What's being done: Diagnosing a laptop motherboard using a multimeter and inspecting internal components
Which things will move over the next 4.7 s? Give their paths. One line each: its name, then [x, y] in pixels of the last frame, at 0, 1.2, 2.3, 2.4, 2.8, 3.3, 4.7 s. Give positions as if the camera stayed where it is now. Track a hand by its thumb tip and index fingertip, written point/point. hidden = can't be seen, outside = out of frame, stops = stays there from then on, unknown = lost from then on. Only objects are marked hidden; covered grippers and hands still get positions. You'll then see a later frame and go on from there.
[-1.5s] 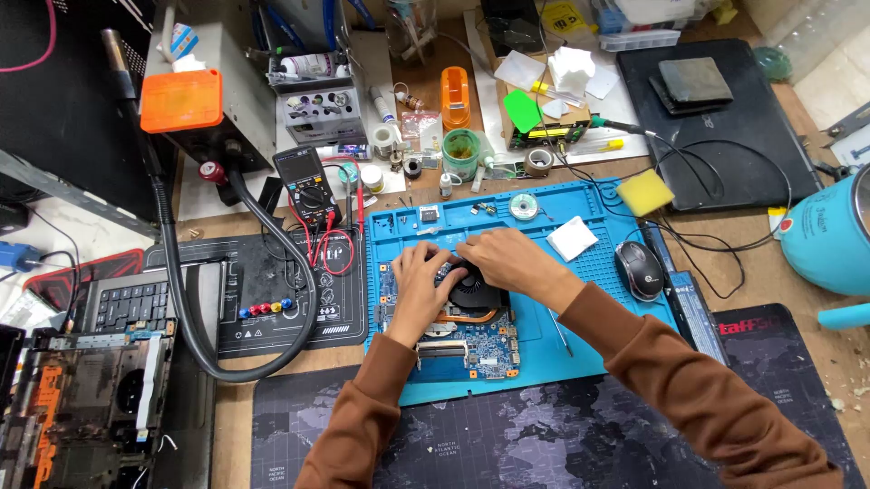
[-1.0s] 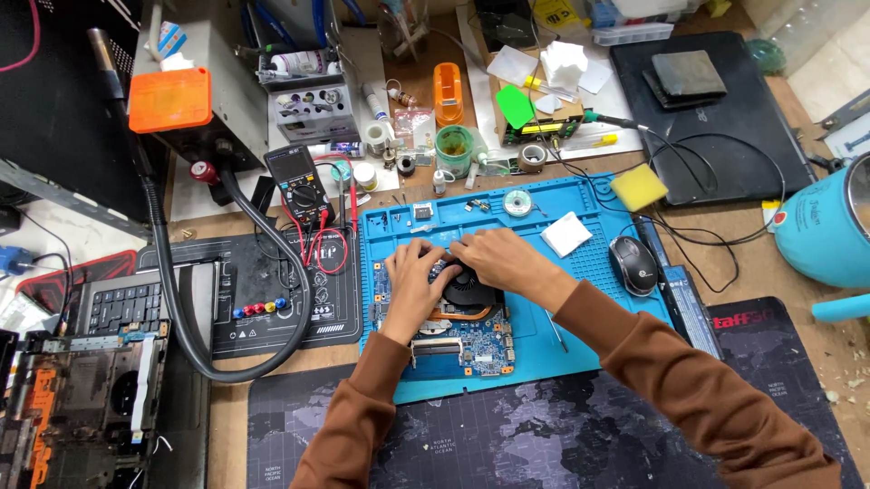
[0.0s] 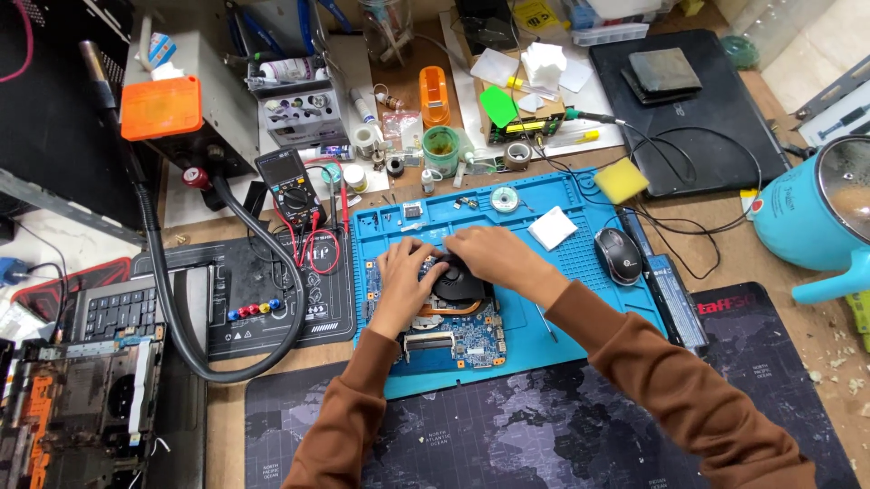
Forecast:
black cooling fan with copper heatsink: [458, 284] [446, 283] [450, 297] [453, 298] [488, 294] [554, 289] [531, 290]
dark-handled precision screwdriver: [548, 326] [548, 326] [548, 326] [548, 326] [533, 247] [605, 239] [533, 250]
left hand: [447, 265]/[440, 261] [405, 293]/[411, 277] [448, 296]/[443, 280] [448, 295]/[443, 281] [475, 293]/[473, 278] [536, 277]/[537, 272] [447, 252]/[441, 272]
right hand: [469, 248]/[452, 246] [463, 300]/[465, 254] [493, 263]/[497, 262] [510, 265]/[519, 250] [536, 254]/[533, 237] [602, 225]/[601, 205] [527, 243]/[527, 217]

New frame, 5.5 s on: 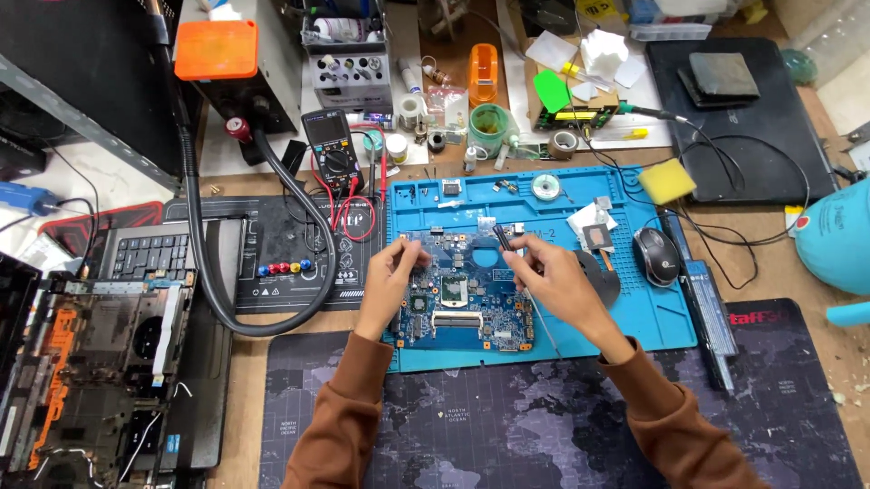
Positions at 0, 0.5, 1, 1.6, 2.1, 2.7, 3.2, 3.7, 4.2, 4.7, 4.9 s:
dark-handled precision screwdriver: [521, 278] [500, 282] [499, 281] [554, 234] [571, 225] [562, 230] [525, 228] [354, 89] [303, 69] [308, 86] [308, 83]
left hand: [419, 243]/[428, 262] [410, 243]/[421, 259] [410, 246]/[421, 260] [410, 245]/[421, 260] [409, 245]/[421, 260] [410, 246]/[421, 260] [352, 198]/[367, 213] stops
right hand: [512, 257]/[506, 248] [496, 260]/[491, 250] [498, 264]/[488, 250] [570, 216]/[579, 196] [595, 210]/[610, 187] [585, 215]/[606, 186] [553, 187]/[563, 163] [348, 94]/[347, 71] [298, 72]/[290, 63] [291, 94]/[305, 76] [305, 88]/[309, 60]

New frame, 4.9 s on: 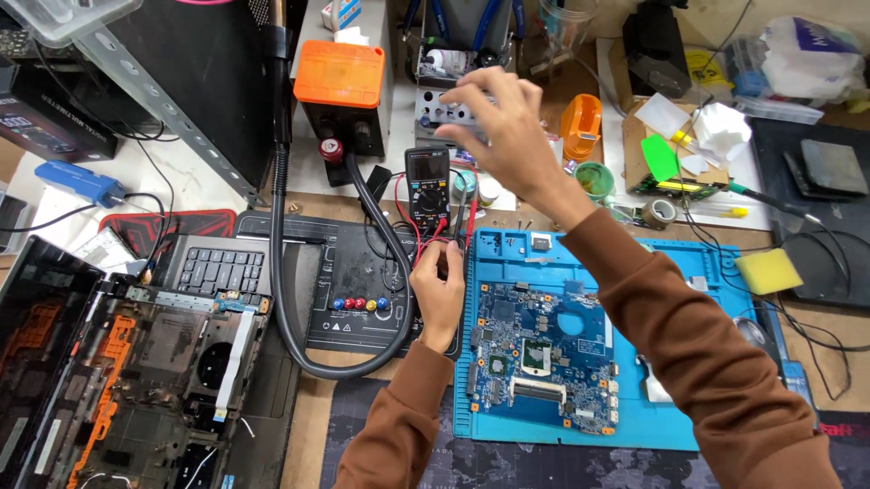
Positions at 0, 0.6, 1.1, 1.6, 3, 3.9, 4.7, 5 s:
slim silver screwdriver: hidden hidden [461, 116] [504, 126] [584, 323] [572, 342] [566, 362] [562, 359]
left hand: [452, 245]/[460, 266] [458, 247]/[464, 267] [460, 246]/[462, 268] [462, 248]/[466, 260] [566, 331]/[580, 325] [563, 361]/[578, 360] [554, 367]/[565, 378] [556, 367]/[574, 375]
right hand: [437, 131]/[446, 103] [479, 143]/[490, 121] [456, 119]/[458, 121] [496, 136]/[497, 135] [602, 315]/[604, 304] [589, 342]/[588, 330] [581, 362]/[580, 372] [571, 366]/[578, 365]

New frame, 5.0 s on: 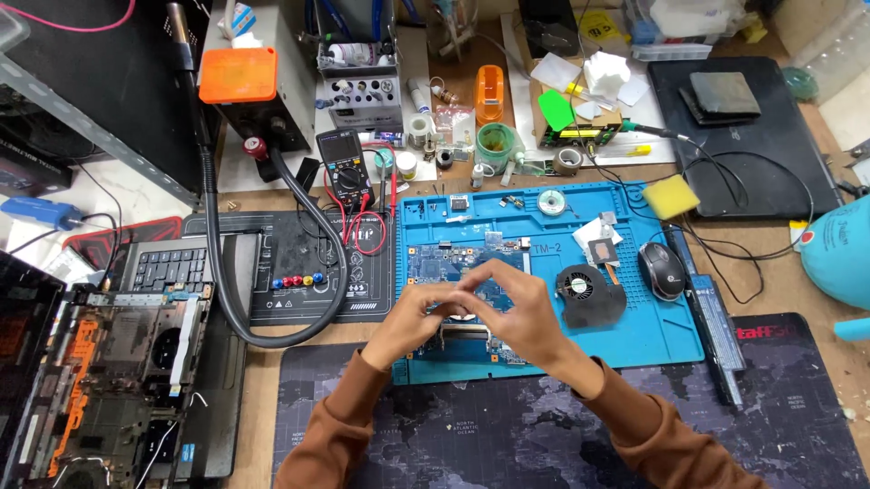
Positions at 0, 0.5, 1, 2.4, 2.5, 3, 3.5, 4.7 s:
slim silver screwdriver: [458, 293] [457, 289] [459, 291] [451, 299] [451, 299] [456, 293] [464, 247] [368, 98]
left hand: [466, 307]/[479, 310] [467, 307]/[476, 311] [468, 308]/[479, 305] [469, 315]/[464, 319] [470, 316]/[464, 320] [471, 311]/[466, 314] [450, 253]/[457, 251] [373, 159]/[372, 141]
right hand: [455, 294]/[458, 290] [460, 289]/[458, 289] [461, 292]/[463, 289] [454, 298]/[452, 302] [454, 298]/[452, 302] [459, 288]/[456, 290] [479, 245]/[472, 241] [369, 96]/[364, 99]

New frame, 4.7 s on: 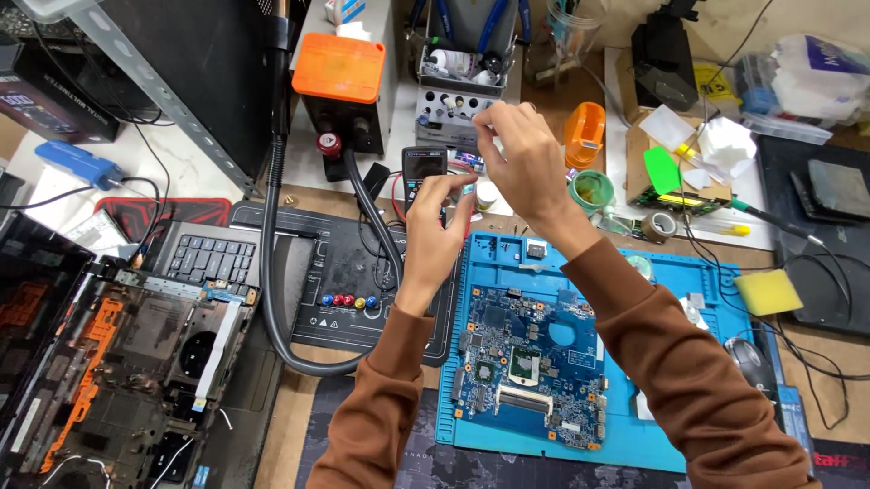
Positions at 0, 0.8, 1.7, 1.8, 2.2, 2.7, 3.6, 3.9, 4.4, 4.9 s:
square CPU chip: [525, 367] [525, 367] [525, 367] [525, 367] [525, 364] [530, 364] [573, 280] [566, 257] [557, 259] [562, 264]
left hand: [472, 194]/[477, 174] [502, 205]/[511, 199] [511, 370]/[515, 344] [512, 370]/[515, 344] [516, 357]/[516, 346] [518, 349]/[526, 350] [534, 305]/[538, 297] [536, 297]/[537, 283] [534, 295]/[536, 275] [529, 295]/[531, 276]
right hand: [483, 123]/[479, 126] [508, 177]/[509, 159] [535, 383]/[534, 352] [534, 383]/[535, 353] [532, 380]/[534, 349] [538, 379]/[537, 354] [582, 297]/[585, 270] [577, 270]/[579, 246] [569, 270]/[569, 251] [567, 273]/[562, 258]

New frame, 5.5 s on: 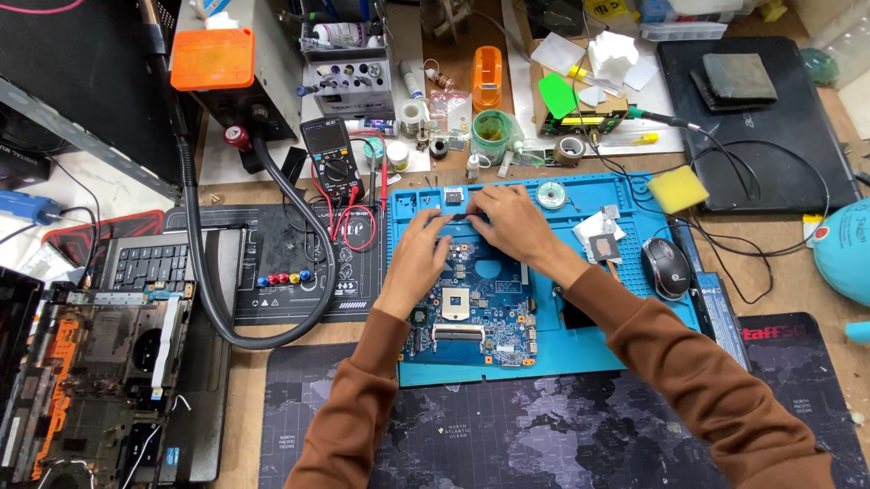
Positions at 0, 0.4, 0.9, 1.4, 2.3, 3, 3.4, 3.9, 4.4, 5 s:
small white ribbon cable: [458, 217] [464, 220] [539, 195] [523, 196] [513, 204] stops
left hand: [448, 235]/[451, 217] [438, 238]/[439, 221] [454, 232]/[458, 209] [455, 228]/[452, 206] [454, 231]/[448, 213] [428, 233]/[438, 225] [420, 223]/[433, 218] [440, 235]/[437, 231] stops
right hand: [472, 217]/[473, 213] [482, 220]/[483, 217] [535, 199]/[537, 198] [526, 195]/[525, 200] [531, 217]/[521, 214] [545, 210]/[521, 213] [540, 224]/[524, 220] [540, 243]/[531, 237] [568, 236]/[546, 222] [551, 303]/[593, 255]

